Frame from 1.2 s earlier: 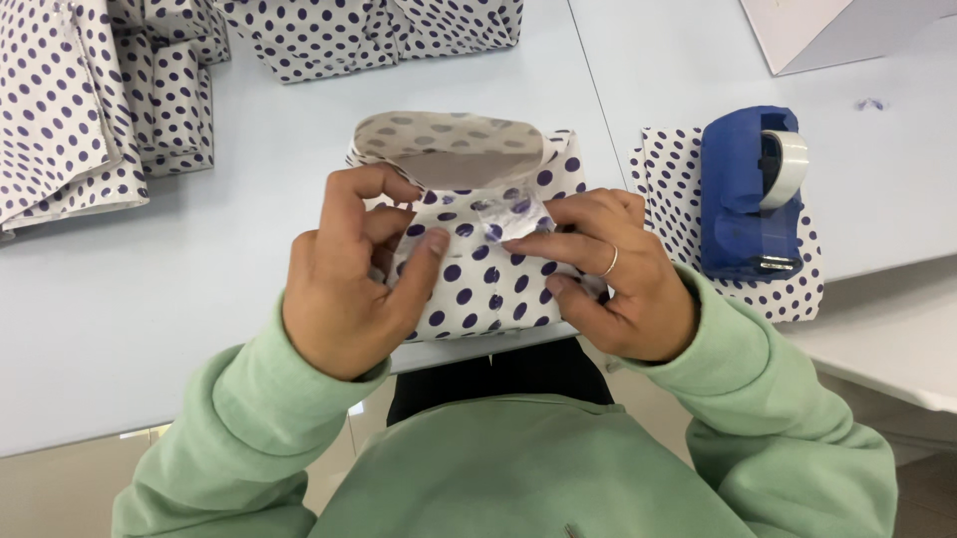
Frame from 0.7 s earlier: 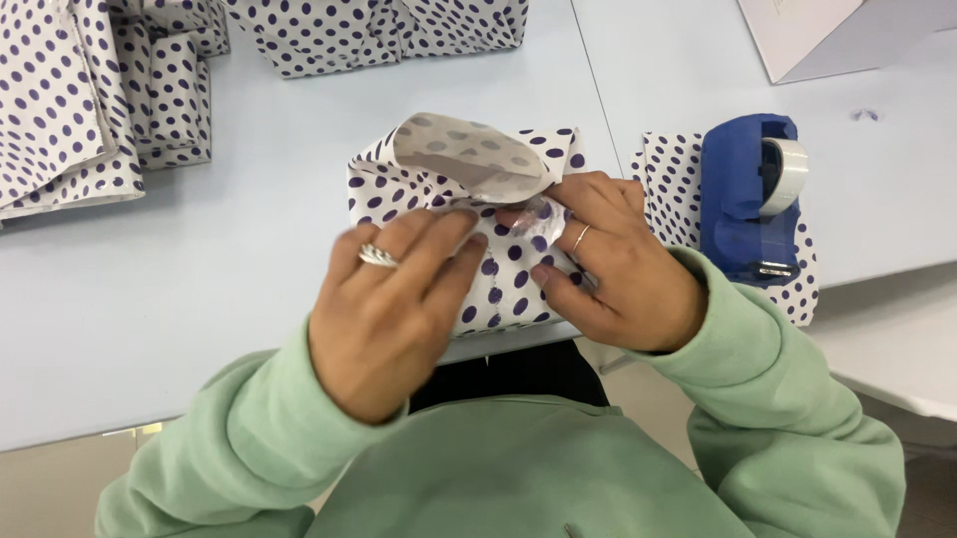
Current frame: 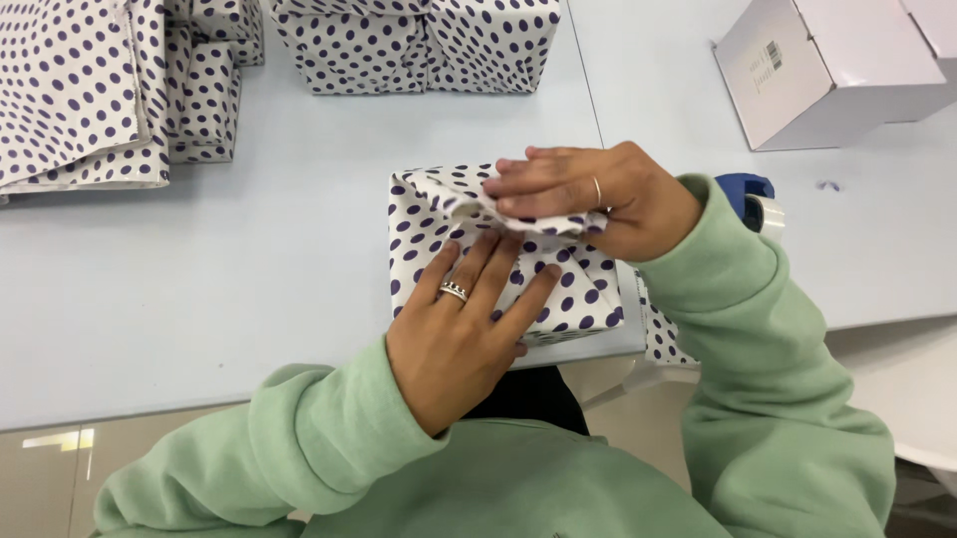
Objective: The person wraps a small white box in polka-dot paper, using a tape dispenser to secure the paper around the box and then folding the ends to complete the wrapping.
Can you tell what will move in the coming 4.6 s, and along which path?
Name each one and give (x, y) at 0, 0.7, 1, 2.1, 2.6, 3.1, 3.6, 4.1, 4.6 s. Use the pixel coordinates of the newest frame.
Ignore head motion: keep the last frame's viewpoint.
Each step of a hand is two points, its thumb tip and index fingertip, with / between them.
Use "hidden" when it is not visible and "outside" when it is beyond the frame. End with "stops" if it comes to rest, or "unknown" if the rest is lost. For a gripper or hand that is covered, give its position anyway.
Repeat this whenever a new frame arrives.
box wrapped in polka-dot paper: (501, 254) (500, 247) (501, 244) (511, 248) (516, 250) (516, 237) (510, 227) (515, 245) (522, 243)
left hand: (521, 331)/(551, 271) (539, 302)/(498, 296) (528, 308)/(503, 285) (539, 325)/(508, 262) (532, 339)/(536, 247) (538, 322)/(539, 247) (528, 308)/(554, 255) (544, 321)/(546, 266) (548, 320)/(555, 265)
right hand: (551, 209)/(507, 210) (545, 296)/(502, 254) (560, 339)/(576, 269) (561, 374)/(535, 275) (514, 384)/(537, 238) (599, 358)/(647, 207) (781, 302)/(775, 283) (742, 268)/(723, 275) (764, 278)/(746, 288)

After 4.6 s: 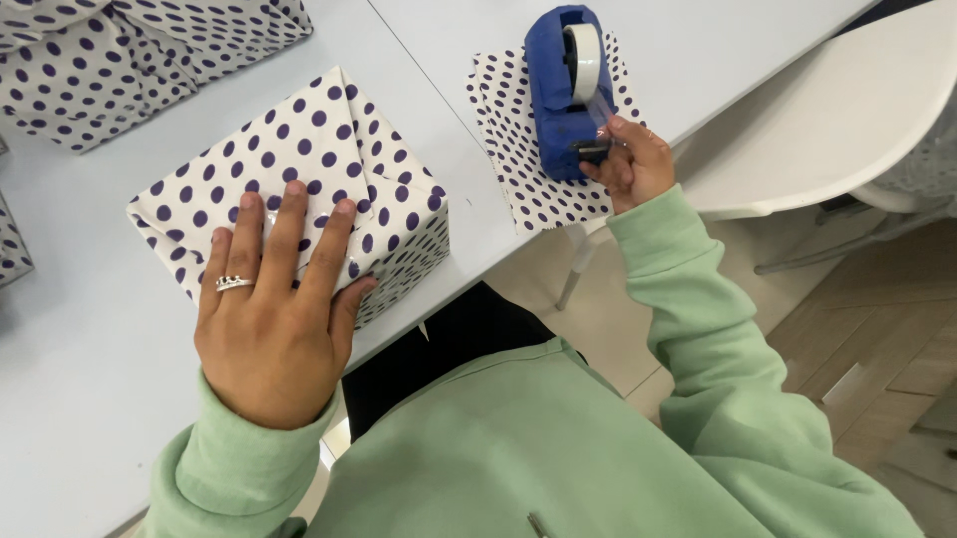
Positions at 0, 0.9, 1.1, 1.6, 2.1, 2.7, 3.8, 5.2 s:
box wrapped in polka-dot paper: (296, 200) (294, 195) (294, 194) (299, 192) (290, 197) (298, 205) (306, 195) (335, 228)
strip of clear tape: (603, 117) (598, 165) (601, 161) (576, 189) (543, 207) (427, 185) (369, 182) hidden
left hand: (373, 264)/(345, 207) (370, 261)/(347, 201) (371, 262)/(347, 203) (371, 262)/(342, 218) (365, 265)/(316, 240) (375, 270)/(316, 268) (364, 263)/(314, 247) (195, 413)/(207, 227)
right hand: (615, 119)/(605, 136) (605, 163)/(595, 189) (601, 159)/(588, 182) (579, 187)/(567, 207) (551, 217)/(547, 213) (444, 183)/(438, 153) (374, 203)/(387, 150) (499, 107)/(404, 111)

